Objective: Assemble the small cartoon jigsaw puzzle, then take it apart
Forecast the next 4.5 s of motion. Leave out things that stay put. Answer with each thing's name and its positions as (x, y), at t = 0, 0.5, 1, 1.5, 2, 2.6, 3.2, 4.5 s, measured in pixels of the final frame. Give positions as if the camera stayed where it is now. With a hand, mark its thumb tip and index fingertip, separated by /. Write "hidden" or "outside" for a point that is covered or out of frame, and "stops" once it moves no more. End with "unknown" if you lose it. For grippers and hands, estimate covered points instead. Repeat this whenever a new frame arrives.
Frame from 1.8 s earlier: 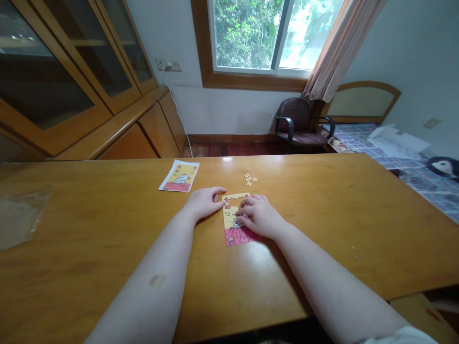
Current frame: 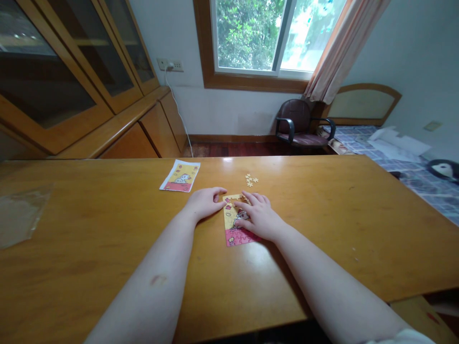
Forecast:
small yellow puzzle piece: hidden hidden hidden (261, 198) (260, 200) (257, 202) (242, 215) (234, 207)
right hand: (235, 224)/(234, 204) (234, 226)/(231, 206) (236, 221)/(234, 203) (260, 199)/(261, 198) (262, 199)/(263, 199) (260, 203)/(259, 204) (239, 224)/(243, 217) (235, 225)/(234, 213)

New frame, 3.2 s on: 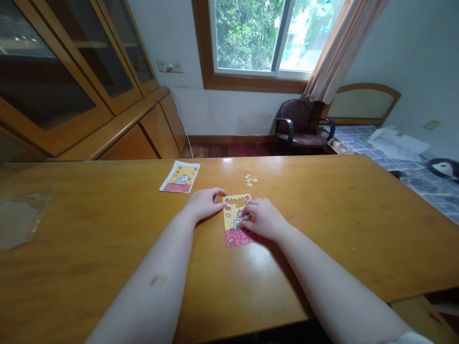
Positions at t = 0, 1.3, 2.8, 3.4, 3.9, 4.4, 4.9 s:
small yellow puzzle piece: (242, 216) (234, 207) (232, 202) (232, 202) hidden hidden hidden
right hand: (239, 224)/(243, 218) (235, 225)/(233, 214) (232, 224)/(231, 202) (242, 205)/(246, 187) (242, 194)/(244, 177) (250, 204)/(252, 188) (264, 194)/(261, 192)

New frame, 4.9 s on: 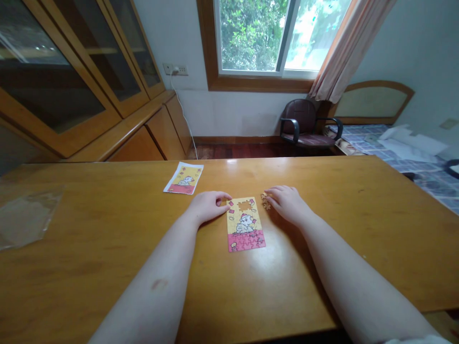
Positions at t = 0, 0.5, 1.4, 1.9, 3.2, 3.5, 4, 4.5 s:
small yellow puzzle piece: (263, 196) (263, 198) (264, 198) (264, 198) (249, 209) stops
right hand: (268, 197)/(265, 195) (266, 196)/(264, 196) (265, 198)/(268, 199) (265, 199)/(267, 199) (251, 213)/(250, 215) (250, 212)/(249, 213) (253, 205)/(254, 210) (252, 209)/(258, 218)

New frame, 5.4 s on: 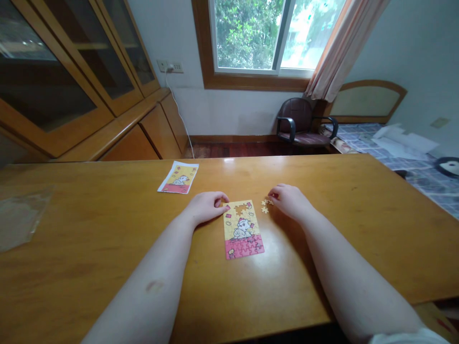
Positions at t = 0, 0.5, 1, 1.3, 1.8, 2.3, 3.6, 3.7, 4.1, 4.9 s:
small yellow puzzle piece: (264, 203) (263, 203) (258, 202) (238, 203) (238, 203) (238, 203) (236, 208) stops
left hand: (228, 208)/(227, 204) (228, 208)/(227, 205) (228, 207)/(227, 203) (233, 206)/(233, 205) (235, 206)/(233, 209) (235, 205)/(233, 207) (232, 211)/(234, 210) (231, 211)/(234, 210) (232, 212)/(235, 212) (233, 215)/(235, 203)
right hand: (271, 196)/(270, 198) (266, 203)/(265, 203) (261, 203)/(260, 203) (243, 208)/(243, 208) (242, 206)/(243, 203) (242, 206)/(242, 206) (245, 207)/(243, 208) (245, 209)/(242, 210) (243, 210)/(241, 212) (265, 215)/(265, 212)

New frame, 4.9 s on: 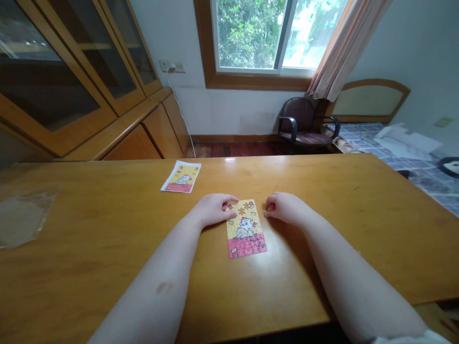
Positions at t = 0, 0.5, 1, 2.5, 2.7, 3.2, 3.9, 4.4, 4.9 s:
small yellow puzzle piece: (265, 212) (263, 215) (252, 202) hidden (247, 204) stops
right hand: (268, 215)/(267, 211) (266, 216)/(266, 214) (254, 203)/(253, 202) unknown

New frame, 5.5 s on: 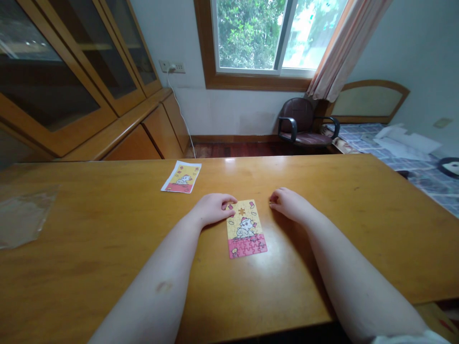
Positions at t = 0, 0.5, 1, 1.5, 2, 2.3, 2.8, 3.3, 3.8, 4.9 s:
small yellow puzzle piece: (271, 204) (268, 206) (252, 204) (255, 204) (255, 205) (252, 204) (251, 206) (252, 205) (246, 212) (242, 212)
right hand: (272, 205)/(271, 202) (270, 210)/(270, 206) (256, 210)/(254, 209) (261, 207)/(252, 206) (258, 212)/(255, 208) (256, 212)/(254, 210) (256, 211)/(248, 208) (257, 212)/(253, 210) (249, 214)/(248, 213) (247, 216)/(243, 216)

